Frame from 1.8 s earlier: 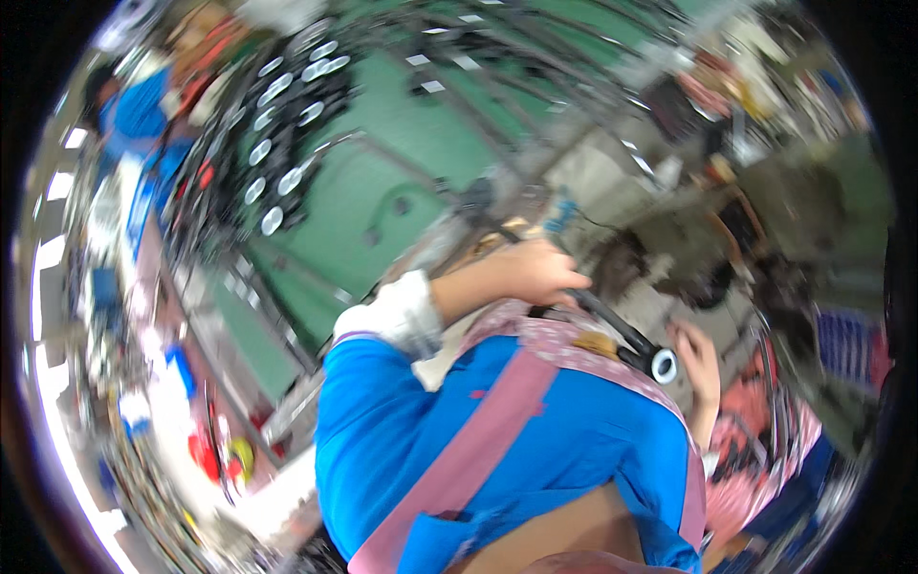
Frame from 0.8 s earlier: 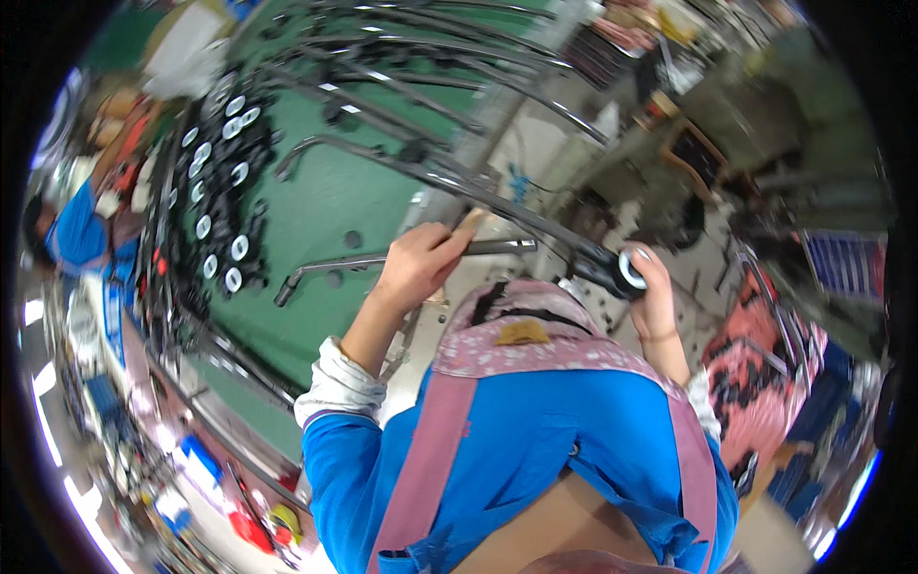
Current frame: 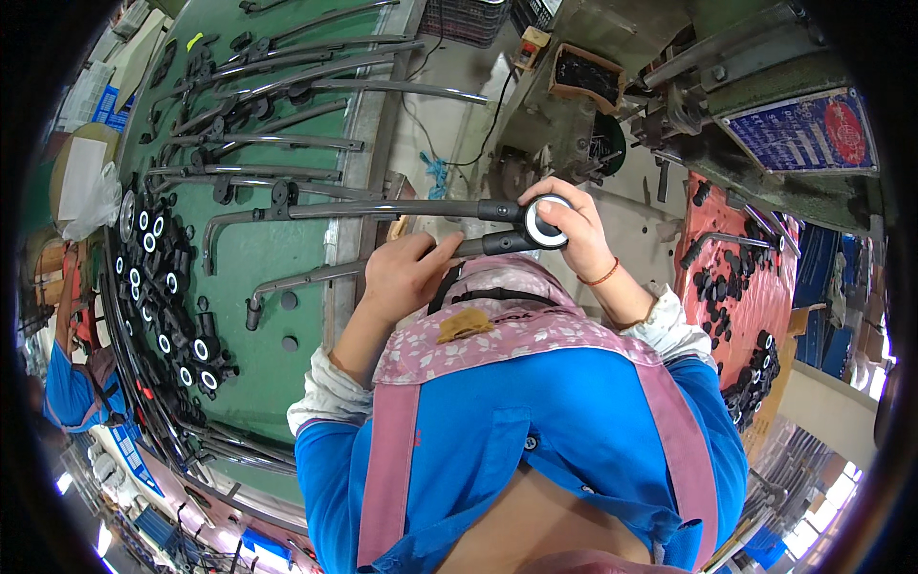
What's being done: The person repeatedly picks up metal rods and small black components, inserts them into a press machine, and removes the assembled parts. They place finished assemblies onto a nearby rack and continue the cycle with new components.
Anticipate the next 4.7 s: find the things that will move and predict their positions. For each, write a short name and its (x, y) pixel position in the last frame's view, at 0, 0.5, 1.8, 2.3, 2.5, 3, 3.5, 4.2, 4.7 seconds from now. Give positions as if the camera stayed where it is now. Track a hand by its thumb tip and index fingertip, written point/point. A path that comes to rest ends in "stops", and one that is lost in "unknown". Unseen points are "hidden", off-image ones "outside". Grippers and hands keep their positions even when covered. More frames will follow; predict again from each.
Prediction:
curved metal tube with white-ringed hinge: (376, 208) (387, 208) (458, 116) (443, 117) (439, 118) (459, 158) (464, 231) stops
bent metal tube with black end fitting: (373, 265) (400, 257) (487, 136) (459, 138) (453, 141) (470, 185) (473, 243) (479, 230) (470, 234)
left hand: (451, 264)/(459, 239) (386, 267)/(386, 245) (454, 154)/(480, 128) (413, 147)/(437, 105) (414, 147)/(438, 108) (420, 197)/(450, 150) (463, 265)/(485, 227) (471, 263)/(490, 217) (463, 264)/(484, 218)
right hand: (541, 209)/(524, 205) (549, 211)/(534, 206) (626, 132)/(638, 120) (628, 132)/(643, 119) (626, 134)/(641, 119) (643, 188)/(653, 165) (582, 81)/(585, 78) stops

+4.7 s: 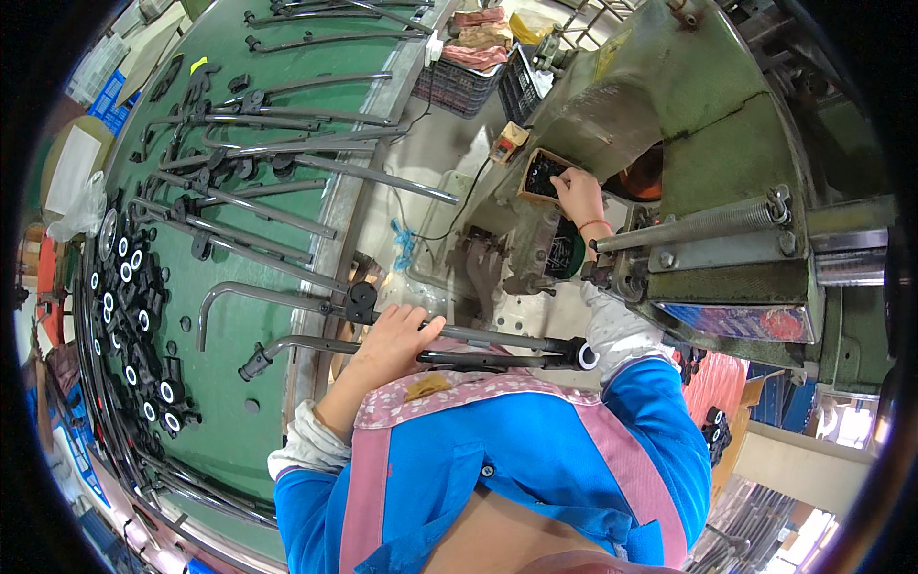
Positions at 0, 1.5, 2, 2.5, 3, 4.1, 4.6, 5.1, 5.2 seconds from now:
curved metal tube with white-ringed hinge: (423, 327) (487, 348) (539, 377) (544, 382) (547, 376) (505, 385) (475, 364) (508, 342) (513, 338)
bent metal tube with black end fitting: (423, 356) (472, 374) (524, 394) (530, 397) (532, 391) (513, 411) (486, 390) (513, 364) (518, 364)
long flat dark bar: (654, 489) (654, 489) (654, 489) (648, 493) (689, 480) (627, 388) (604, 366) (626, 348) (630, 343)
left hand: (418, 360)/(441, 321) (421, 351)/(438, 302) (457, 377)/(459, 358) (466, 372)/(464, 364) (470, 375)/(468, 360) (447, 410)/(450, 382) (417, 388)/(420, 356) (471, 322)/(475, 298) (479, 313)/(483, 294)
right hand: (553, 178)/(561, 181) (535, 389)/(541, 369) (642, 449)/(650, 439) (642, 479)/(646, 477) (683, 472)/(693, 467) (580, 374)/(578, 349) (548, 356)/(543, 333) (567, 340)/(563, 321) (573, 334)/(569, 317)

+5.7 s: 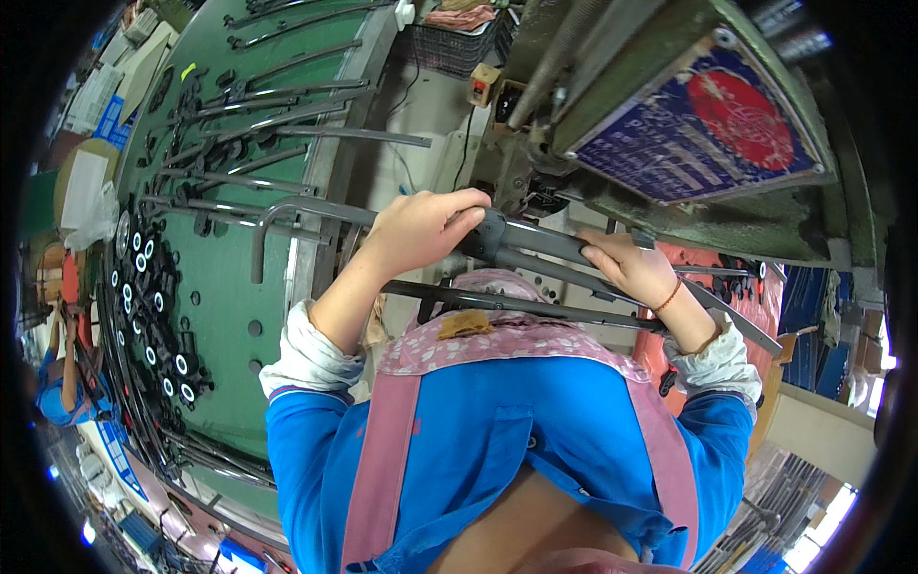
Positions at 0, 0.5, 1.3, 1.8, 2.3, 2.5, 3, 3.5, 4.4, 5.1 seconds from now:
curved metal tube with white-ringed hinge: (516, 260) (555, 234) (545, 234) (542, 229) (541, 227) (543, 229) (517, 296) (545, 313) (554, 319) (552, 317)
bent metal tube with black end fitting: (516, 304) (542, 297) (534, 298) (519, 293) (527, 261) (528, 261) (504, 328) (550, 340) stops
long flat dark bar: (645, 271) (675, 266) (656, 260) (645, 265) (654, 270) (656, 275) (659, 335) (664, 333) (666, 330) (652, 326)
round black plastic cap: hidden hidden hidden hidden hidden hidden hidden hidden (705, 296) (542, 296)
left hand: (482, 213)/(485, 201) (522, 184)/(500, 187) (524, 184)/(509, 187) (475, 263)/(490, 174) (443, 236)/(481, 182) (442, 232)/(481, 181) (429, 312)/(467, 251) (504, 286)/(496, 273) (520, 295)/(508, 278) (516, 321)/(524, 290)
right hand: (589, 256)/(585, 239) (622, 249)/(620, 229) (602, 245)/(607, 229) (610, 277)/(598, 218) (613, 276)/(599, 216) (612, 277)/(596, 215) (583, 332)/(570, 275) (663, 306)/(663, 299) (701, 307)/(703, 295) (555, 300)/(553, 290)

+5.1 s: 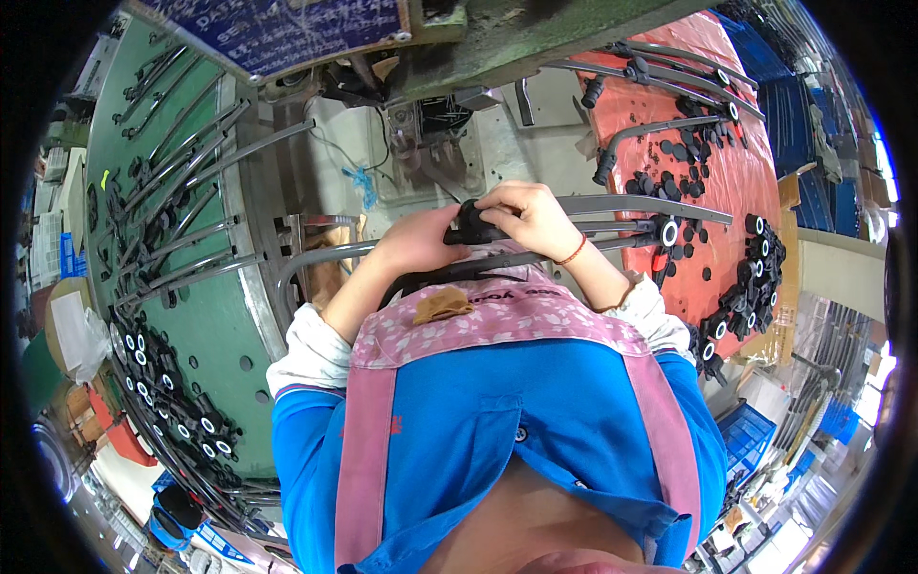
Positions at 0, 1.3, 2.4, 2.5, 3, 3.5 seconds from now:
curved metal tube with white-ringed hinge: (502, 234) (504, 228) (641, 125) (655, 114) (653, 93) (648, 84)
bent metal tube with black end fitting: (502, 261) (508, 254) (643, 159) (651, 142) (652, 120) (643, 101)
long flat dark bar: (602, 204) (602, 199) (716, 119) (721, 106) (713, 88) (705, 82)
round black plastic cap: (472, 217) (471, 210) (605, 105) (624, 95) (630, 77) (618, 64)
left hand: (464, 253)/(461, 218) (474, 219)/(456, 218) (609, 116)/(588, 110) (629, 104)/(607, 101) (628, 57)/(611, 36) (627, 58)/(606, 56)
right hand: (488, 216)/(482, 206) (483, 201)/(489, 194) (691, 131)/(686, 133) (697, 117)/(692, 120) (668, 110)/(681, 119) (667, 101)/(664, 107)

